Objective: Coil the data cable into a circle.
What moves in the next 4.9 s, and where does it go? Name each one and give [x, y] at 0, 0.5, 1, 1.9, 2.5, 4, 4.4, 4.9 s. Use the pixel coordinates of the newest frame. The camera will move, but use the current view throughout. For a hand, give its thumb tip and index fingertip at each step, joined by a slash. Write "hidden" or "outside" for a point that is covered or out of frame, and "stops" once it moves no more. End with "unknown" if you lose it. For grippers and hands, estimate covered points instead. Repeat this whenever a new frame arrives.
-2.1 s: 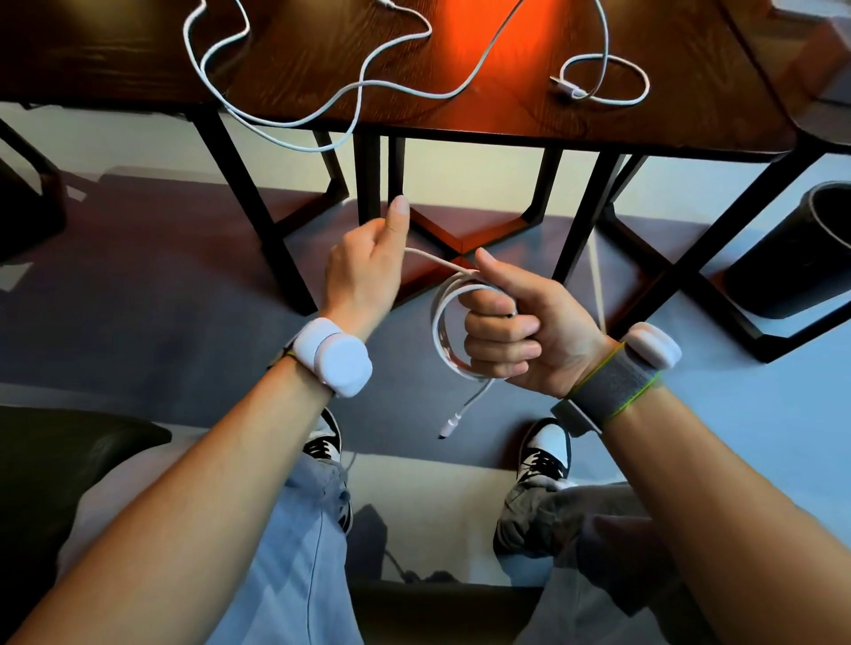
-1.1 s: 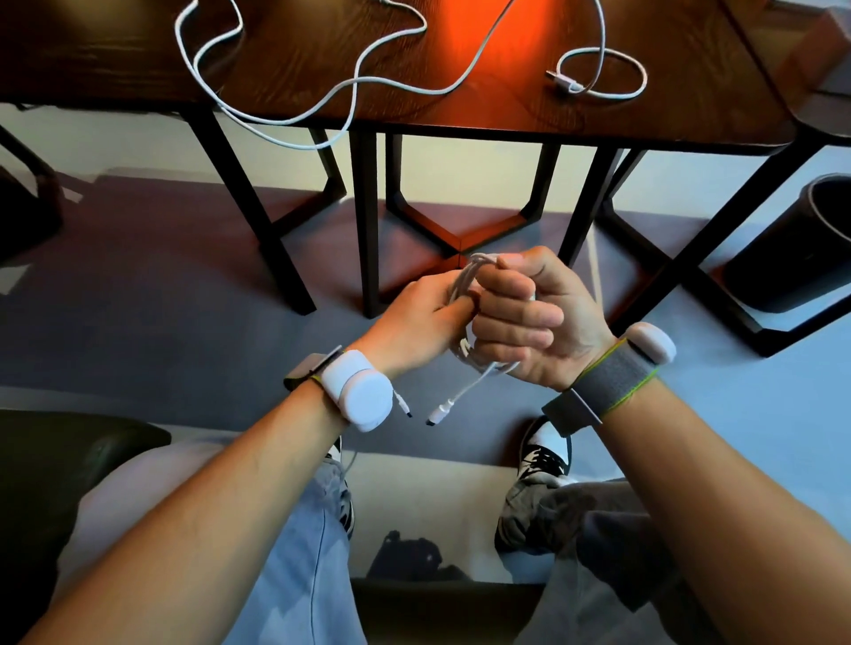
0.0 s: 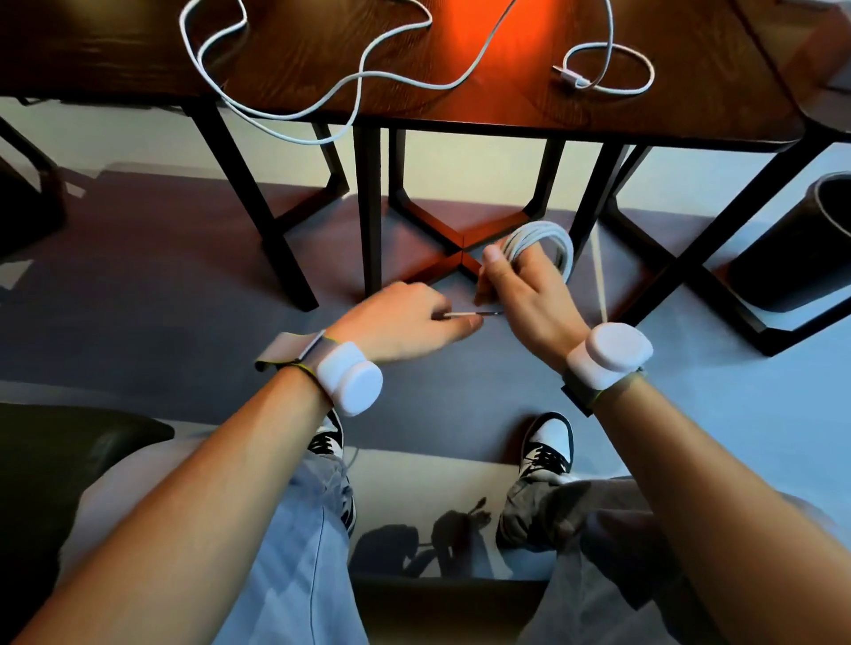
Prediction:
white data cable: [539, 246] [482, 298] [465, 318] [493, 317] [486, 316] [480, 357] [436, 299] [439, 309]
left hand: [477, 317]/[430, 339] [477, 269]/[457, 259] [475, 241]/[484, 266] [490, 309]/[498, 273] [495, 342]/[501, 275] [477, 271]/[467, 288] [390, 260]/[400, 277] [406, 269]/[404, 284]
right hand: [490, 247]/[489, 281] [471, 241]/[476, 315] [468, 248]/[498, 329] [489, 252]/[547, 308] [487, 239]/[510, 293] [476, 248]/[482, 285] [442, 289]/[462, 297] [448, 346]/[443, 338]

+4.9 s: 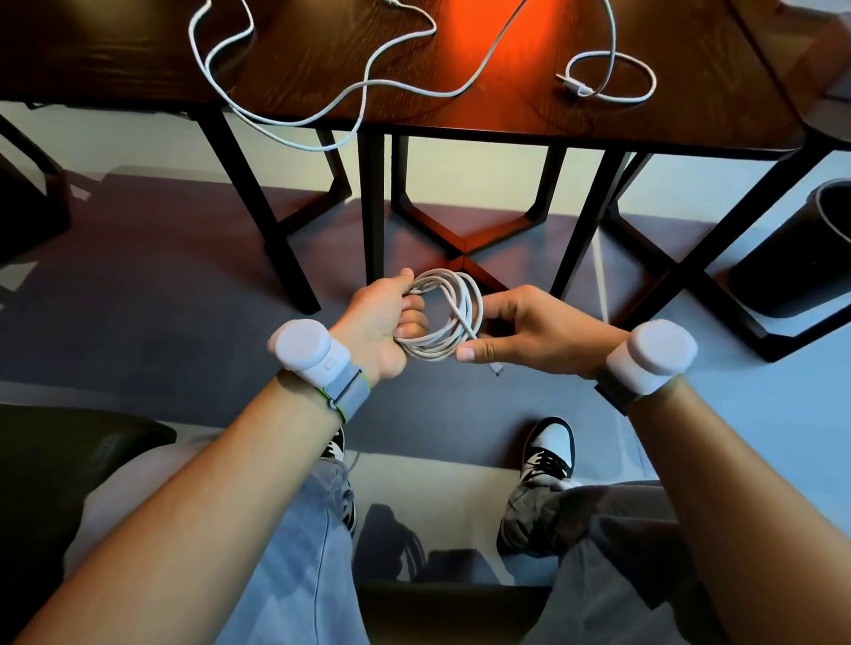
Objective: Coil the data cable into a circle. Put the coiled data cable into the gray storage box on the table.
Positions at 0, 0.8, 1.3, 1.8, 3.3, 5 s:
white data cable: [443, 314] [444, 287] [449, 286] [460, 302] [526, 331] [752, 16]
gray storage box: [832, 64] [832, 64] [832, 64] [832, 64] [832, 64] outside
left hand: [410, 274]/[408, 289] [387, 264]/[396, 284] [393, 258]/[405, 272] [426, 272]/[437, 284] [492, 255]/[532, 298] outside/[678, 3]
right hand: [452, 351]/[447, 343] [452, 310]/[464, 302] [450, 275]/[446, 260] [506, 262]/[485, 280] [526, 240]/[521, 279] [824, 55]/outside

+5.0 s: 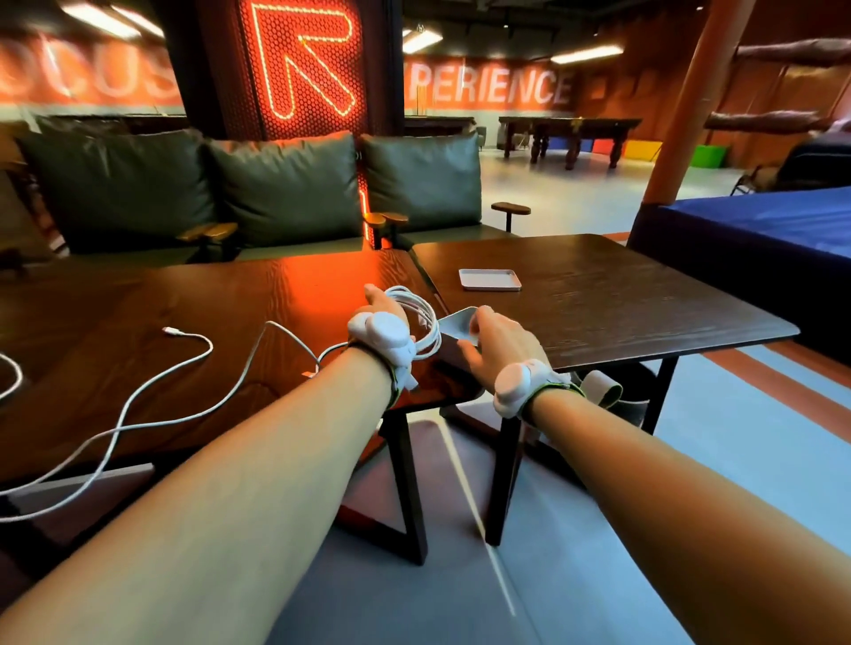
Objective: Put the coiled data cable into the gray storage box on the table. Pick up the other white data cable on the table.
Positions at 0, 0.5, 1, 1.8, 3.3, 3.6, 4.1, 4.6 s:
white data cable: [415, 322] [413, 328] [411, 335] [417, 376] [410, 336] stops
white data cable: [120, 428] [120, 428] [120, 428] [120, 428] [113, 433] [105, 434] [82, 446] [108, 447]
gray storage box: [460, 335] [418, 392] [407, 395] [413, 394] [411, 343] stops
right hand: [460, 339]/[474, 332] [409, 403]/[427, 396] [424, 377]/[413, 369] [426, 384]/[416, 376] [374, 412]/[369, 386] [333, 431]/[331, 412] [264, 554]/[274, 538] outside

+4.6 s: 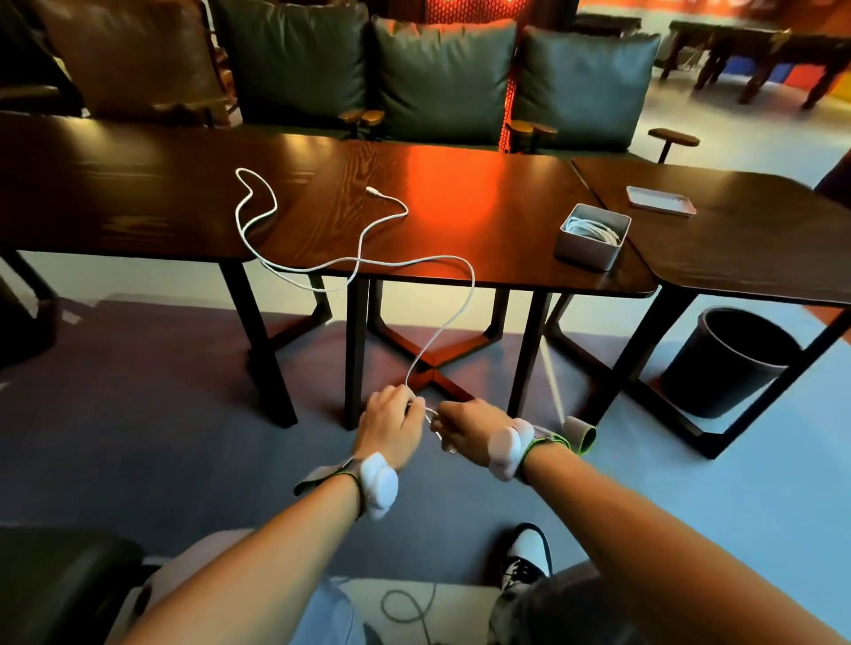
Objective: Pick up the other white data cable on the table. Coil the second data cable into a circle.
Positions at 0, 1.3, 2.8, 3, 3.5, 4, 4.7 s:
white data cable: [358, 259] [358, 264] [363, 265] [365, 264] [359, 277] [356, 280] [350, 278]
left hand: [419, 401]/[415, 420] [425, 395]/[423, 409] [450, 397]/[432, 421] [450, 383]/[441, 420] [454, 464]/[467, 490] [460, 436]/[443, 446] [459, 381]/[466, 397]
right hand: [437, 424]/[443, 431] [438, 414]/[450, 413] [428, 452]/[451, 453] [428, 432]/[462, 445] [478, 380]/[459, 378] [454, 409]/[442, 431] [463, 384]/[486, 421]

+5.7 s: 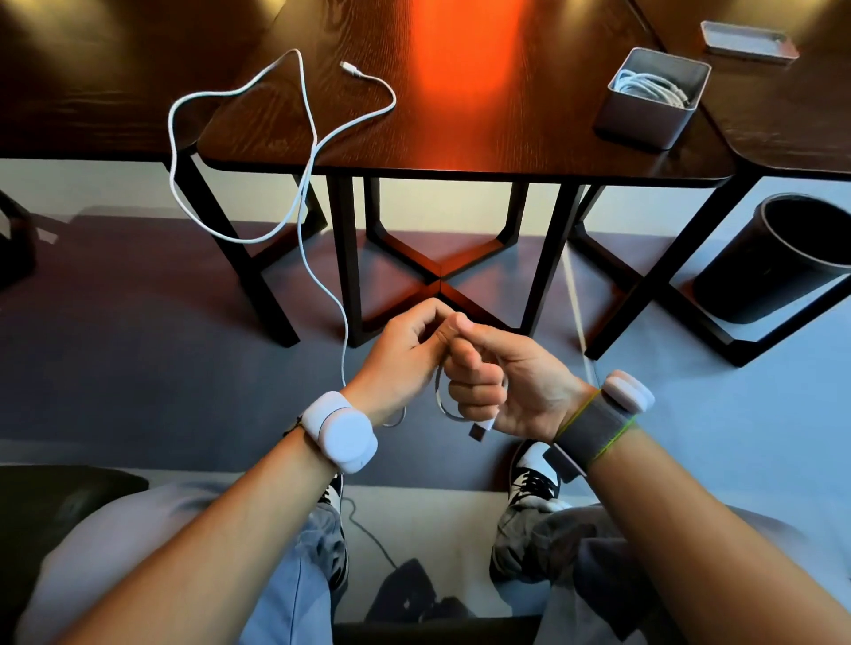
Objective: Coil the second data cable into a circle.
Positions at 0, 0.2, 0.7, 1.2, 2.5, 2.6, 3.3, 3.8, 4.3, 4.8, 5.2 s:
white data cable: [303, 186] [304, 189] [302, 194] [303, 193] [309, 204] [309, 209] [312, 304] [315, 343] [448, 401] [459, 409] [482, 344]
left hand: [463, 312]/[468, 334] [474, 319]/[476, 337] [480, 354]/[483, 390] [475, 383]/[449, 399] [446, 288]/[450, 320] [452, 297]/[455, 313] [473, 320]/[472, 335] [456, 302]/[462, 337] [444, 295]/[449, 325] [451, 332]/[468, 311] [453, 310]/[465, 308]
right hand: [449, 323]/[470, 364] [448, 330]/[482, 381] [515, 277]/[526, 296] [468, 320]/[460, 370] [455, 301]/[466, 376] [456, 304]/[470, 376] [482, 283]/[495, 336] [459, 296]/[491, 342] [456, 301]/[478, 346] [462, 309]/[483, 359] [472, 294]/[485, 354]

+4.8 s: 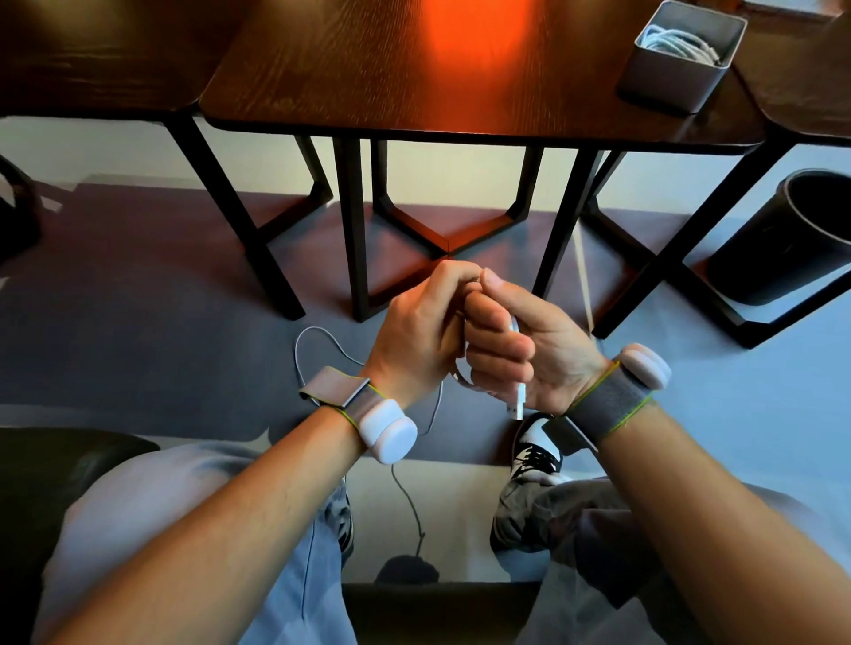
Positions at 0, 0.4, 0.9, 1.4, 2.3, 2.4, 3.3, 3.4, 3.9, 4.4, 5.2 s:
white data cable: [468, 379] [494, 314] [492, 325] [499, 330] [522, 297] [520, 299] [494, 300] [487, 304] [498, 317] [475, 345] [454, 374]
left hand: [461, 303]/[480, 280] [464, 279]/[476, 278] [467, 273]/[481, 284] [467, 269]/[482, 278] [476, 284]/[511, 370] [482, 283]/[514, 374] [455, 314]/[444, 341] [449, 308]/[439, 331] [463, 286]/[464, 283] [476, 282]/[492, 297] [465, 257]/[468, 310]
right hand: [474, 277]/[496, 327] [484, 263]/[496, 323] [479, 266]/[514, 331] [481, 269]/[492, 308] [551, 239]/[528, 239] [547, 242]/[513, 243] [457, 290]/[443, 344] [453, 285]/[435, 343] [475, 269]/[488, 334] [474, 270]/[512, 328] [451, 292]/[479, 332]

